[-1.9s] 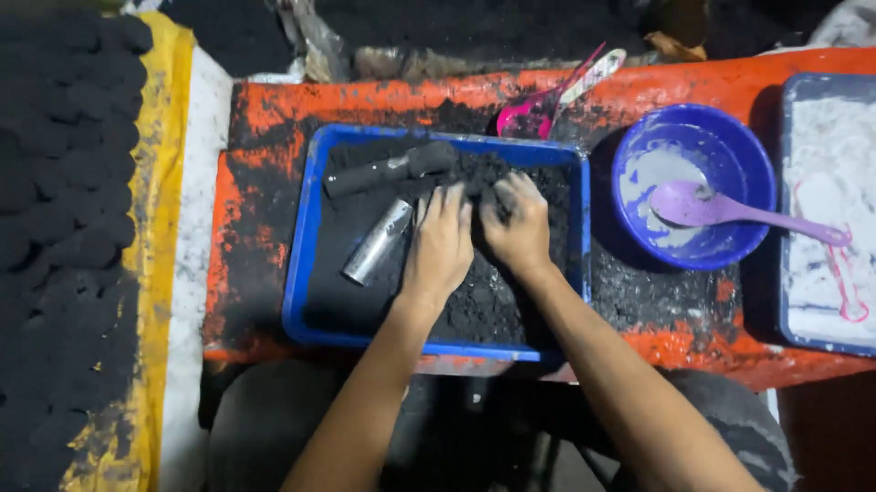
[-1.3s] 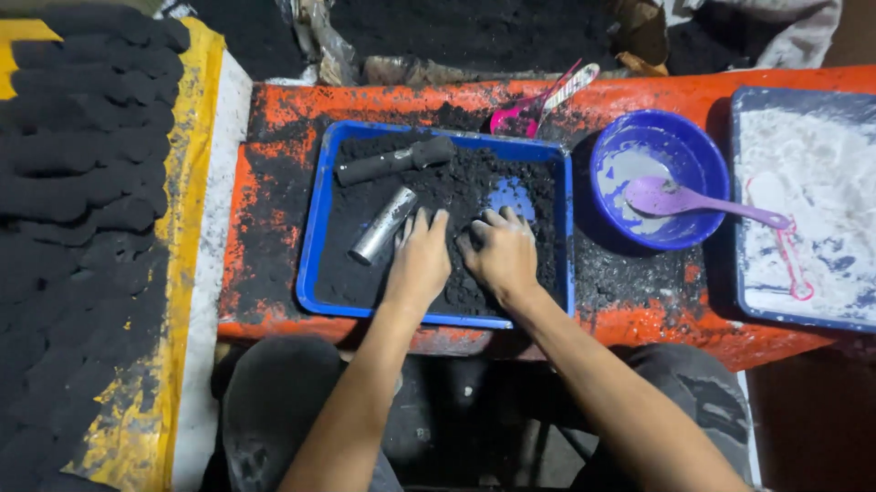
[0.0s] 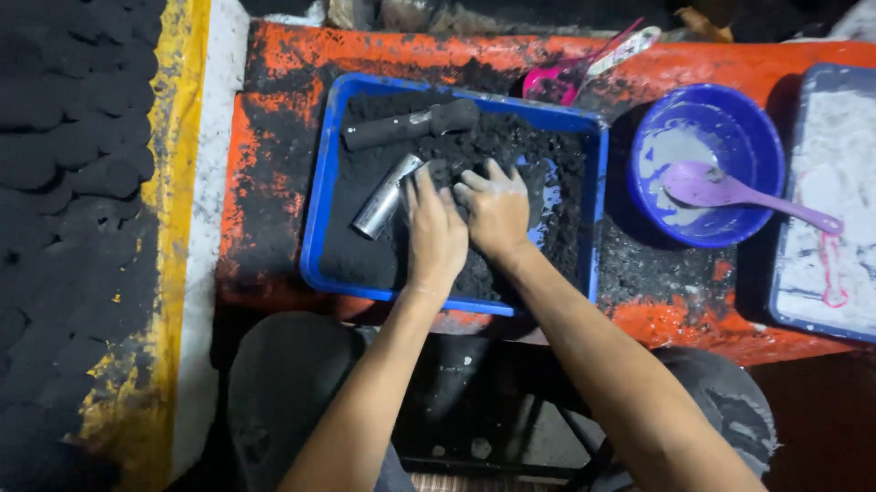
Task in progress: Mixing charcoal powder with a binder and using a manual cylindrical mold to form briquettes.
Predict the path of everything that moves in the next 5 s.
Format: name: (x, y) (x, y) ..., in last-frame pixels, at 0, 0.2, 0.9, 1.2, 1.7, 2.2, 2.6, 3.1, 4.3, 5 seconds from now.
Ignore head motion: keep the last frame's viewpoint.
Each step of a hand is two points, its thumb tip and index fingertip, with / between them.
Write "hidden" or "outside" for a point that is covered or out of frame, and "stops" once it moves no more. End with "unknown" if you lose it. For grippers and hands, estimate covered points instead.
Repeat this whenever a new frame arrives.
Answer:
black cylindrical plunger: (411, 124) (411, 124) (411, 124) (411, 124) (411, 124) (420, 119) (435, 134) (375, 62) (311, 50) (354, 60)
silver metal tube mold: (387, 197) (387, 197) (387, 197) (387, 197) (399, 185) (389, 197) (379, 207) (366, 222) stops
black charcoal mixture: (465, 205) (473, 210) (484, 213) (474, 218) (463, 215) (463, 208) (467, 211) (462, 208) (473, 211) (475, 206)
left hand: (443, 191)/(426, 163) (478, 192)/(449, 174) (473, 294)/(455, 209) (450, 238)/(448, 197) (429, 219)/(423, 192) (433, 165)/(415, 125) (445, 169)/(430, 115) (397, 79)/(359, 45) (292, 29)/(275, 9) (340, 51)/(285, 18)
right hand: (450, 196)/(458, 200) (468, 187)/(482, 165) (474, 276)/(478, 199) (474, 237)/(488, 189) (436, 217)/(438, 151) (492, 205)/(491, 159) (477, 197)/(501, 139) (480, 213)/(465, 155) (501, 265)/(493, 177) (488, 234)/(499, 175)

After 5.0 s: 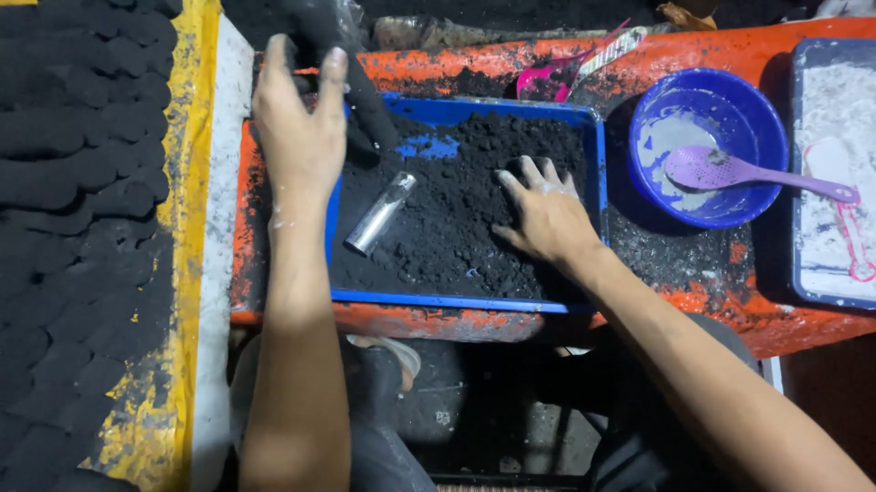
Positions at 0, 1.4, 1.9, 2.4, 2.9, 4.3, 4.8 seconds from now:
black cylindrical plunger: (350, 75) (318, 79) (331, 83) (386, 108) (385, 115) (390, 141) (390, 141)
black charcoal mixture: (479, 208) (476, 200) (490, 205) (477, 212) (483, 212) (498, 206) (498, 208)
left hand: (335, 61)/(282, 38) (284, 33)/(244, 6) (306, 42)/(270, 20) (396, 100)/(366, 91) (400, 139)/(369, 109) (526, 190)/(498, 156) (502, 185)/(486, 166)
right hand: (495, 234)/(500, 175) (377, 187)/(348, 154) (424, 273)/(418, 220) (515, 174)/(520, 131) (505, 218)/(512, 154) (509, 195)/(519, 163) (511, 263)/(510, 184)

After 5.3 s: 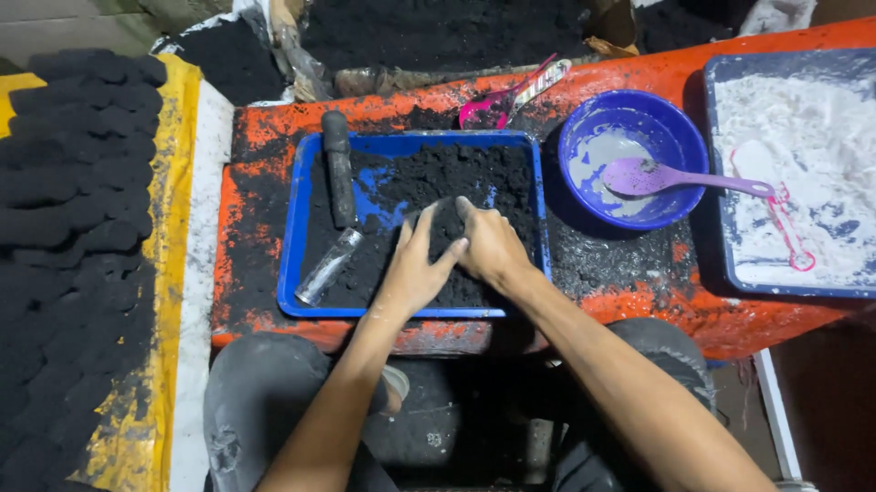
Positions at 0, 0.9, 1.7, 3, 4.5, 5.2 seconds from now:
left hand: (464, 237)/(439, 199) (423, 199)/(426, 229) (431, 219)/(421, 207) (436, 221)/(430, 208) (436, 197)/(427, 217) (415, 188)/(415, 203)
right hand: (462, 242)/(460, 204) (445, 216)/(455, 215) (455, 227)/(456, 191) (471, 217)/(482, 210) (439, 241)/(444, 184) (461, 212)/(457, 176)

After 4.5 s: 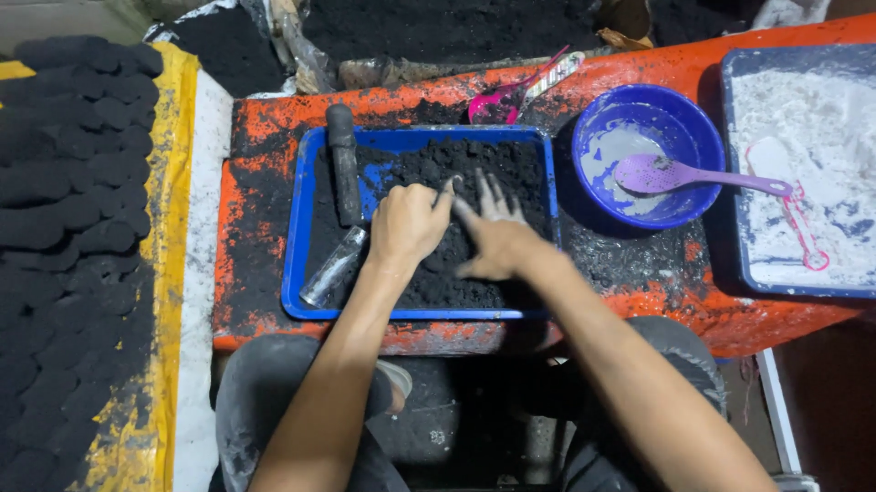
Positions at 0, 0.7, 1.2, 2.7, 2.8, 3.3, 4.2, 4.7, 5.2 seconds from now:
left hand: (446, 196)/(436, 216) (424, 186)/(423, 201) (478, 273)/(457, 202) (443, 215)/(437, 204) (438, 218)/(434, 199) (441, 200)/(424, 170) (454, 222)/(450, 192) (449, 207)/(444, 196) (443, 207)/(425, 191)
right hand: (449, 241)/(453, 181) (470, 211)/(467, 173) (479, 201)/(475, 169) (492, 213)/(491, 183) (486, 237)/(485, 181) (455, 227)/(457, 179) (490, 193)/(489, 175) (488, 191)/(486, 181) (504, 252)/(486, 194)

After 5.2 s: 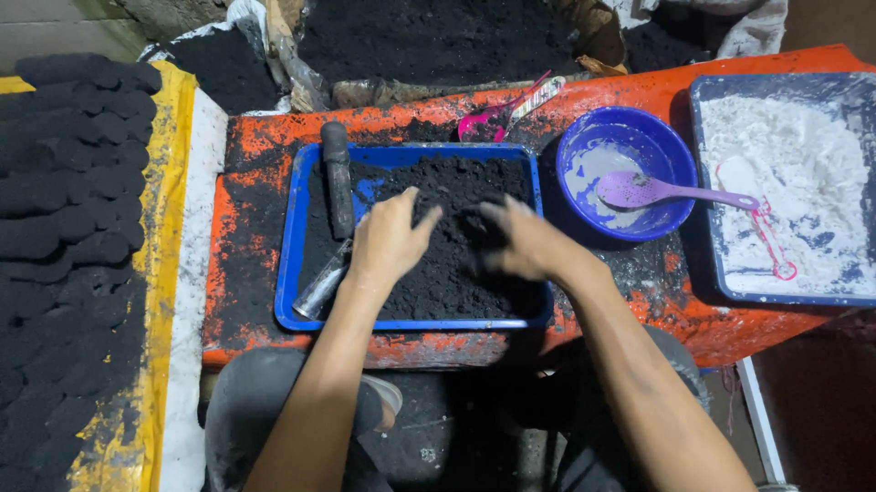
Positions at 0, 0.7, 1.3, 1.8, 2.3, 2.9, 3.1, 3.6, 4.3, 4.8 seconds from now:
left hand: (438, 220)/(420, 205) (463, 212)/(435, 187) (442, 207)/(436, 195) (444, 216)/(436, 209) (433, 232)/(425, 211) (480, 208)/(436, 188) (439, 200)/(431, 183) (417, 186)/(416, 195) (434, 211)/(421, 210) (429, 207)/(424, 212)
right hand: (497, 263)/(479, 208) (452, 242)/(456, 188) (478, 205)/(472, 175) (477, 213)/(476, 187) (483, 213)/(478, 199) (443, 264)/(444, 192) (441, 216)/(441, 180) (458, 203)/(462, 157) (460, 212)/(462, 183) (467, 218)/(473, 203)

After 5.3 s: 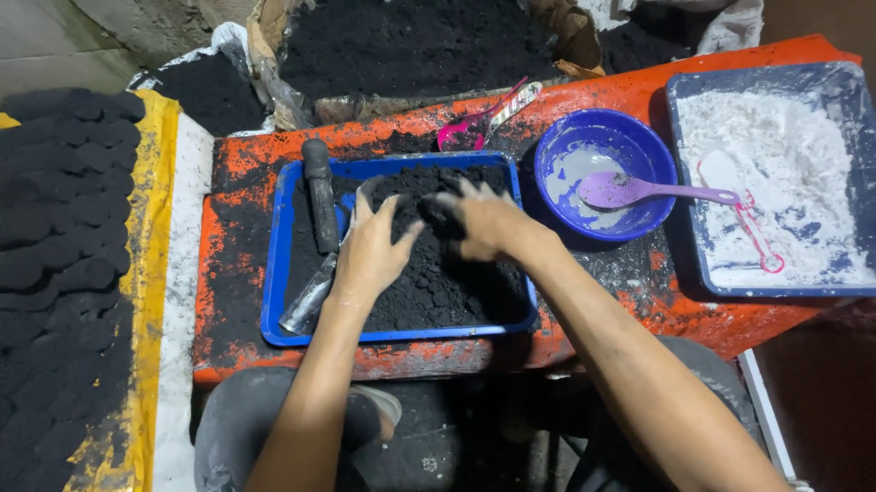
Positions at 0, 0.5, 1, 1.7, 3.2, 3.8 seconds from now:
left hand: (425, 224)/(403, 201) (418, 242)/(407, 219) (397, 224)/(381, 201) (399, 230)/(391, 218) (447, 263)/(447, 234) (416, 262)/(402, 207)
right hand: (446, 237)/(448, 204) (447, 253)/(432, 223) (443, 218)/(446, 208) (447, 218)/(453, 212) (477, 304)/(451, 212) (439, 261)/(432, 214)

